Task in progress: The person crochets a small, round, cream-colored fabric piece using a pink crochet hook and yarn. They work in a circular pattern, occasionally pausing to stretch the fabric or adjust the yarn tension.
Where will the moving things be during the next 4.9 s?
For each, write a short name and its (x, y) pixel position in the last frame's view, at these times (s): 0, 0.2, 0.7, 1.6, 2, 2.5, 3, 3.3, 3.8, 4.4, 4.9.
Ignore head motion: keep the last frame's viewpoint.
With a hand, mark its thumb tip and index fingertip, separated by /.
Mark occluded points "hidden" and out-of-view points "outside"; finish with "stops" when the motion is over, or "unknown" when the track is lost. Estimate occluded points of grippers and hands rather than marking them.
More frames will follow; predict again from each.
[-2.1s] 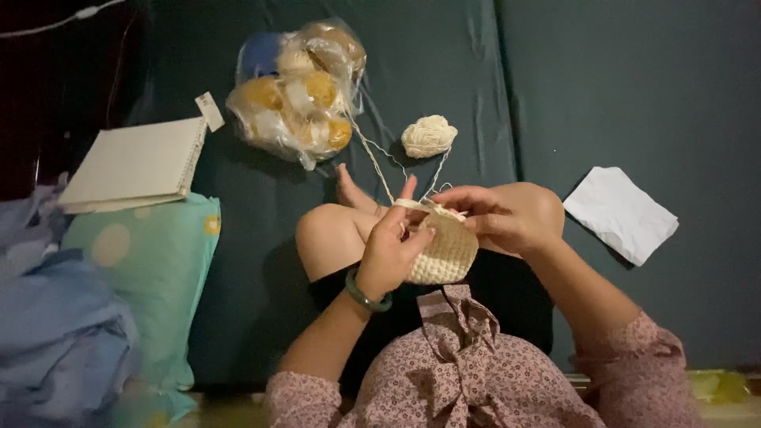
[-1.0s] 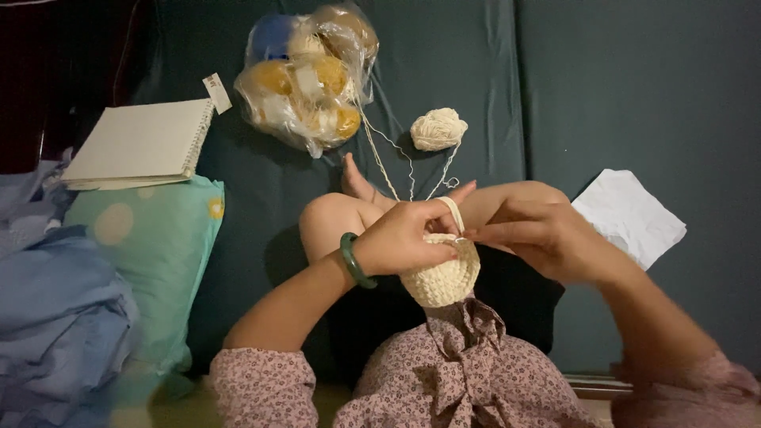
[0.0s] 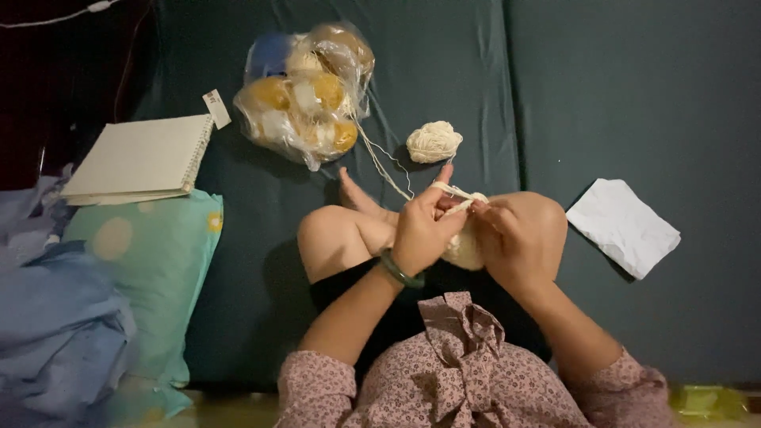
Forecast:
cream crocheted fabric piece: (464, 238) (455, 248) (456, 260) (458, 252) (434, 265) (438, 277) (437, 277) (433, 284) (423, 285) (443, 282) (447, 277)
pink crochet hook: (477, 206) (476, 215) (493, 233) (493, 220) (496, 226) (500, 251) (499, 242) (498, 242) (493, 247) (490, 247) (483, 246)
left hand: (456, 212)/(445, 163) (461, 220)/(463, 176) (461, 239)/(473, 231) (472, 231)/(473, 222) (458, 245)/(458, 227) (463, 265)/(481, 254) (462, 258)/(480, 246) (458, 270)/(487, 247) (450, 273)/(484, 247) (457, 271)/(468, 259) (465, 264)/(472, 245)
right hand: (481, 215)/(475, 202) (489, 227)/(480, 215) (511, 238)/(481, 219) (504, 219)/(503, 196) (506, 229)/(496, 228) (506, 246)/(490, 239) (500, 244)/(486, 235) (509, 244)/(499, 242) (511, 241)/(501, 249) (502, 250)/(474, 232) (506, 250)/(480, 238)

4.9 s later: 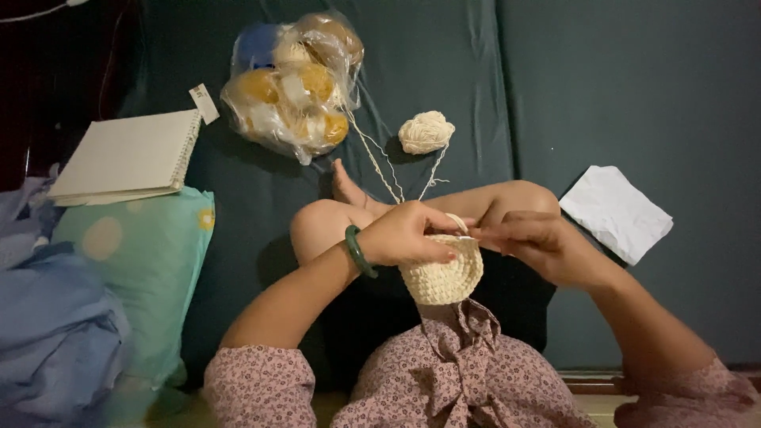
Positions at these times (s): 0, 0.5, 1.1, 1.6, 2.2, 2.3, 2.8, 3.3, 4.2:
cream crocheted fabric piece: (442, 271) (440, 261) (452, 241) (447, 260) (445, 269) stops
left hand: (459, 257)/(467, 238) (454, 240)/(461, 220) (458, 220)/(459, 204) (467, 244)/(473, 221) (460, 254)/(467, 234) (464, 258)/(469, 233) (460, 262)/(455, 240) (459, 257)/(447, 238) (464, 267)/(452, 246)
right hand: (501, 243)/(475, 232) (507, 246)/(467, 226) (489, 223)/(475, 206) (511, 232)/(478, 221) (491, 232)/(460, 218) (490, 230)/(456, 215) (494, 242)/(469, 230) (489, 240)/(465, 228) (466, 254)/(457, 251)

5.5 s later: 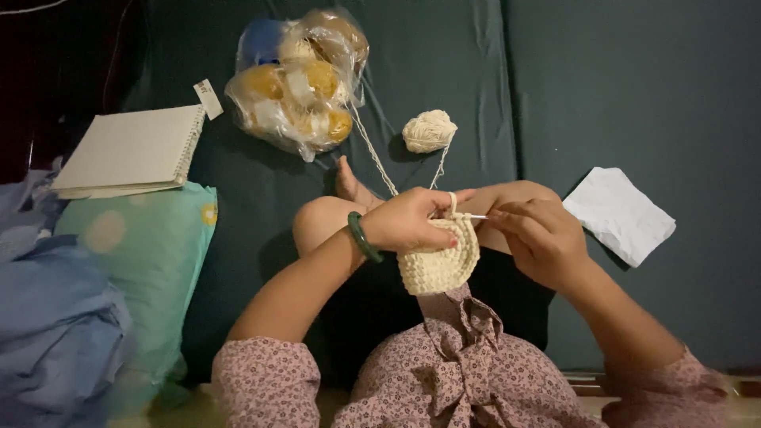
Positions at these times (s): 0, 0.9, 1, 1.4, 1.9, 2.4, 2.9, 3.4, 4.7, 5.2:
cream crocheted fabric piece: (439, 258) (432, 275) (431, 276) (425, 279) (437, 281) (463, 233) (445, 203) (417, 203) (464, 210) (482, 226)
pink crochet hook: (486, 218) (493, 237) (494, 237) (499, 241) (500, 248) (485, 150) (427, 136) (376, 141) (379, 168) (407, 195)
left hand: (455, 243)/(456, 226) (455, 262)/(462, 245) (454, 264)/(461, 247) (446, 270)/(477, 244) (457, 267)/(439, 259) (463, 180)/(464, 190) (414, 171)/(414, 197) (377, 167)/(390, 172) (403, 200)/(410, 199) (404, 204)/(401, 174)
right hand: (496, 219)/(486, 216) (510, 238)/(502, 239) (510, 235)/(499, 237) (514, 234)/(506, 241) (515, 248)/(506, 248) (469, 180)/(459, 187) (436, 193)/(461, 177) (430, 217)/(428, 201) (441, 200)/(444, 214) (462, 206)/(478, 238)

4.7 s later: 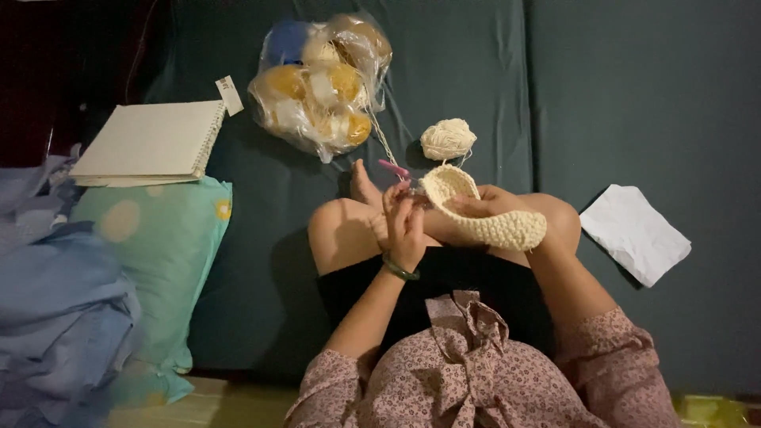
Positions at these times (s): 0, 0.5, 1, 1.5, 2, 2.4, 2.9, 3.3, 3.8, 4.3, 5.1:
cream crocheted fabric piece: (478, 218) (499, 233) (507, 245) (486, 239) (428, 197) (415, 194) (430, 198) (453, 228) (447, 237) (452, 241) (450, 249)
pink crochet hook: (396, 171) (424, 199) (441, 206) (431, 210) hidden hidden hidden hidden hidden hidden hidden
left hand: (418, 204)/(425, 203) (421, 207)/(419, 177) (442, 214)/(451, 198) (441, 226)/(432, 224) (397, 177)/(383, 177) (375, 175)/(364, 171) (392, 175)/(376, 172) (429, 190)/(418, 185) (433, 193)/(425, 196) (452, 197)/(438, 197) (441, 200)/(427, 212)
right hand: (455, 206)/(457, 220) (479, 212)/(493, 246) (467, 227)/(484, 253) (455, 233)/(478, 235) (459, 209)/(465, 195) (453, 218)/(459, 194) (459, 210)/(464, 190) (447, 206)/(447, 200) (455, 217)/(447, 215) (453, 212)/(454, 203) (448, 219)/(449, 207)

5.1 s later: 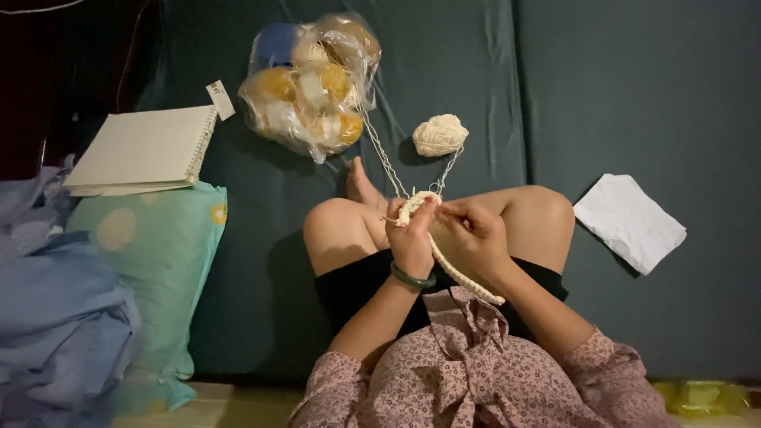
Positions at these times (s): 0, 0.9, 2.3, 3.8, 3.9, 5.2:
cream crocheted fabric piece: (445, 246) (427, 202) (467, 251) (438, 220) (438, 220) (424, 208)
left hand: (434, 197)/(421, 211) (402, 173)/(359, 158) (465, 221)/(469, 209) (418, 179)/(416, 171) (419, 179)/(415, 174) (397, 169)/(382, 173)
right hand: (442, 217)/(442, 205) (468, 226)/(478, 186) (478, 226)/(484, 215) (442, 257)/(442, 242) (447, 254)/(446, 247) (455, 254)/(442, 235)

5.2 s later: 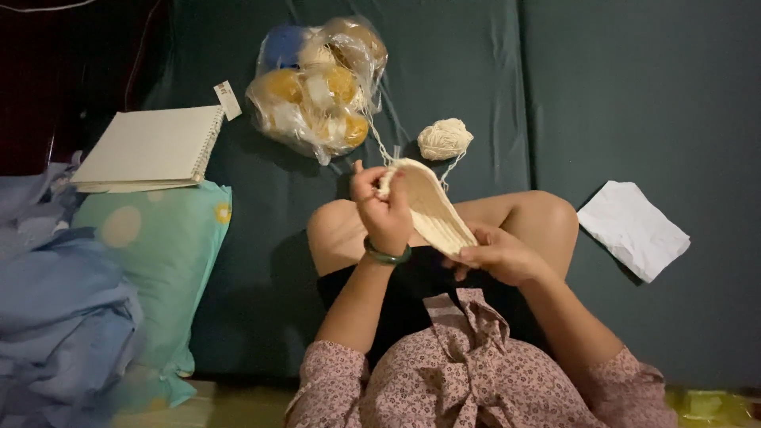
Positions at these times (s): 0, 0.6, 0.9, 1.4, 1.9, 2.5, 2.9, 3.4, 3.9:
cream crocheted fabric piece: (428, 209) (417, 199) (426, 198) (442, 158) (421, 136) (439, 170) (439, 173) (446, 118) (456, 99)
left hand: (402, 170)/(387, 173) (368, 164)/(354, 167) (390, 162)/(373, 166) (437, 114)/(416, 96) (408, 79)/(398, 76) (438, 148)/(439, 125) (441, 166)/(432, 134) (448, 105)/(453, 78) (448, 89)/(458, 65)
right hand: (459, 256)/(445, 237) (452, 248)/(458, 208) (451, 233)/(460, 217) (468, 177)/(463, 184) (438, 158)/(442, 154) (435, 137)/(437, 118) (431, 136)/(429, 144) (461, 61)/(453, 78) (471, 78)/(465, 91)

